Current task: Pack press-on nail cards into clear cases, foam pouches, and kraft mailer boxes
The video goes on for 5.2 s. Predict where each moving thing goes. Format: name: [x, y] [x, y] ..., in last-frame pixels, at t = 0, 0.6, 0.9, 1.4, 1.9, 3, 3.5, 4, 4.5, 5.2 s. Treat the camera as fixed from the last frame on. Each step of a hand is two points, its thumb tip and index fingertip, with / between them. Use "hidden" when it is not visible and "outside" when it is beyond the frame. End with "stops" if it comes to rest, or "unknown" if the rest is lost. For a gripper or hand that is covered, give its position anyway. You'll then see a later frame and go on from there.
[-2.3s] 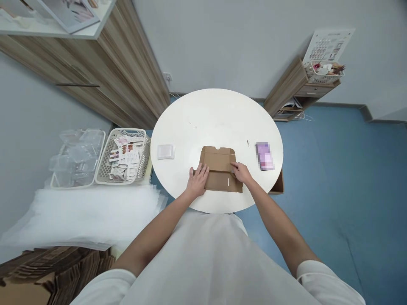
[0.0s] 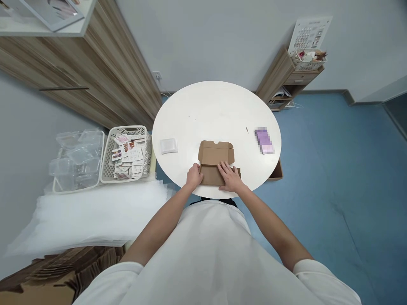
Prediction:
kraft mailer box: [216, 165] [218, 164] [224, 161] [226, 159] [228, 157] [229, 152] stops
case in white foam pouch: [169, 146] [169, 146] [169, 146] [169, 146] [169, 146] [169, 146] [169, 146] [169, 146] [170, 147] [204, 155]
left hand: [200, 174]/[200, 169] [212, 186]/[208, 161] [219, 185]/[212, 161] [227, 182]/[215, 159] [231, 180]/[217, 158] [231, 169]/[222, 161] [216, 170]/[206, 163] [165, 154]/[156, 152] [168, 152]/[165, 147] [200, 162]/[198, 159]
right hand: [219, 189]/[218, 165] [224, 186]/[221, 164] [243, 174]/[249, 163] [246, 167]/[243, 161] [243, 164]/[243, 163] [243, 164]/[242, 159] [244, 161]/[247, 152] [184, 155]/[186, 151] [176, 149]/[179, 146] [211, 158]/[212, 154]

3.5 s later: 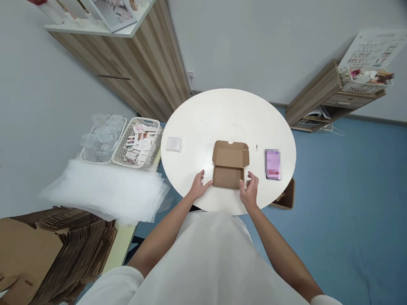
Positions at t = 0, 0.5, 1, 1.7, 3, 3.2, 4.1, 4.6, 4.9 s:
kraft mailer box: [230, 166] [230, 166] [230, 166] [230, 166] [230, 166] [229, 166] [226, 159] [224, 169] [224, 173]
case in white foam pouch: [174, 144] [174, 144] [174, 146] [199, 164] [230, 179] [227, 175] [227, 175] hidden hidden
left hand: [209, 181]/[203, 170] [169, 152]/[163, 147] [172, 150]/[171, 145] [195, 169]/[195, 165] [217, 173]/[216, 168] [212, 160]/[212, 160] [205, 150]/[213, 154] [206, 160]/[212, 167] [213, 174]/[206, 168]
right hand: [240, 181]/[247, 172] [184, 157]/[188, 154] [180, 149]/[184, 147] [206, 168]/[209, 164] [241, 177]/[240, 170] [250, 166]/[250, 163] [252, 153]/[241, 152] [250, 163]/[239, 167] [238, 178]/[239, 173]

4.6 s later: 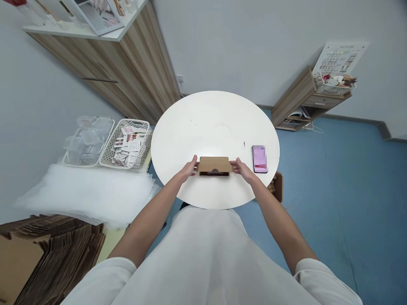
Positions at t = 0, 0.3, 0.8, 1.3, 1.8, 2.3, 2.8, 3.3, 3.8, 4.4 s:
kraft mailer box: [214, 166] [214, 170] [214, 171] [215, 171] [215, 167] [215, 167] [215, 167] [217, 171] [212, 179] [210, 182]
left hand: [196, 157]/[202, 165] [203, 171]/[197, 167] [199, 180]/[198, 171] [203, 182]/[201, 168] [202, 167]/[201, 160] [202, 169]/[202, 159] [199, 166]/[199, 161] [202, 179]/[202, 170] [202, 185]/[197, 177] [201, 185]/[201, 175]
right hand: [237, 159]/[228, 163] [228, 173]/[229, 170] [230, 183]/[230, 173] [231, 180]/[230, 170] [231, 160]/[235, 170] [231, 160]/[230, 168] [231, 166]/[229, 163] [231, 179]/[231, 173] [225, 187]/[227, 179] [223, 190]/[227, 181]

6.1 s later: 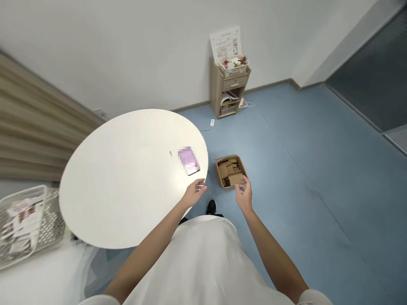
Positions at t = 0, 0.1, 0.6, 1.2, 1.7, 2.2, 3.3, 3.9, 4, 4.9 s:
press-on nail card: hidden hidden hidden hidden hidden [11, 257] outside [19, 253] [39, 249] [105, 218]
left hand: [206, 187]/[205, 180] [193, 190]/[193, 183] [98, 250]/[104, 240] outside/[43, 300] outside outside/[2, 255] outside outside/[12, 248] [12, 255]/[32, 240] [95, 226]/[101, 226]
right hand: [237, 186]/[242, 177] [225, 185]/[226, 176] [114, 237]/[121, 229] [54, 284]/[61, 274] [22, 266]/[24, 263] [22, 256]/[17, 253] outside/[10, 238] [24, 254]/[38, 237] [46, 249]/[56, 234] [109, 223]/[118, 211]

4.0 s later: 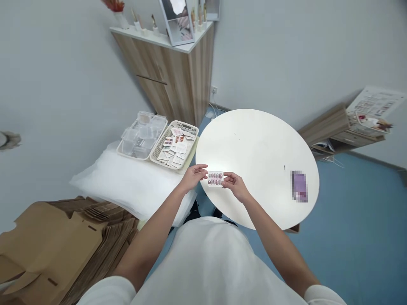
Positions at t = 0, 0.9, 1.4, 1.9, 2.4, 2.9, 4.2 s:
press-on nail card: [215, 178] [254, 190] [254, 191] [252, 195] [236, 185] [209, 169] [207, 160]
left hand: [208, 172]/[208, 167] [250, 192]/[246, 192] [253, 198]/[249, 193] [250, 204]/[252, 185] [232, 192]/[233, 175] [205, 174]/[205, 163] [204, 167]/[203, 158]
right hand: [223, 183]/[223, 175] [264, 199]/[260, 191] [264, 198]/[259, 193] [262, 197]/[257, 187] [242, 191]/[241, 179] [213, 176]/[215, 165] [209, 168]/[213, 161]

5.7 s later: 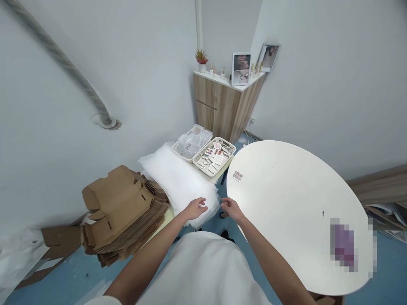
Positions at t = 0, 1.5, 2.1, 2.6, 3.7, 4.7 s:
clear plastic case: hidden [195, 143] [197, 157] [224, 195] [299, 229] [306, 234]
left hand: [208, 208]/[206, 200] [194, 146]/[191, 143] [193, 160]/[188, 154] [219, 192]/[217, 179] [295, 222]/[288, 218] [302, 245]/[302, 222]
right hand: [222, 204]/[221, 200] [199, 143]/[198, 137] [203, 157]/[206, 152] [232, 200]/[235, 190] [309, 243]/[309, 237] [308, 251]/[312, 240]

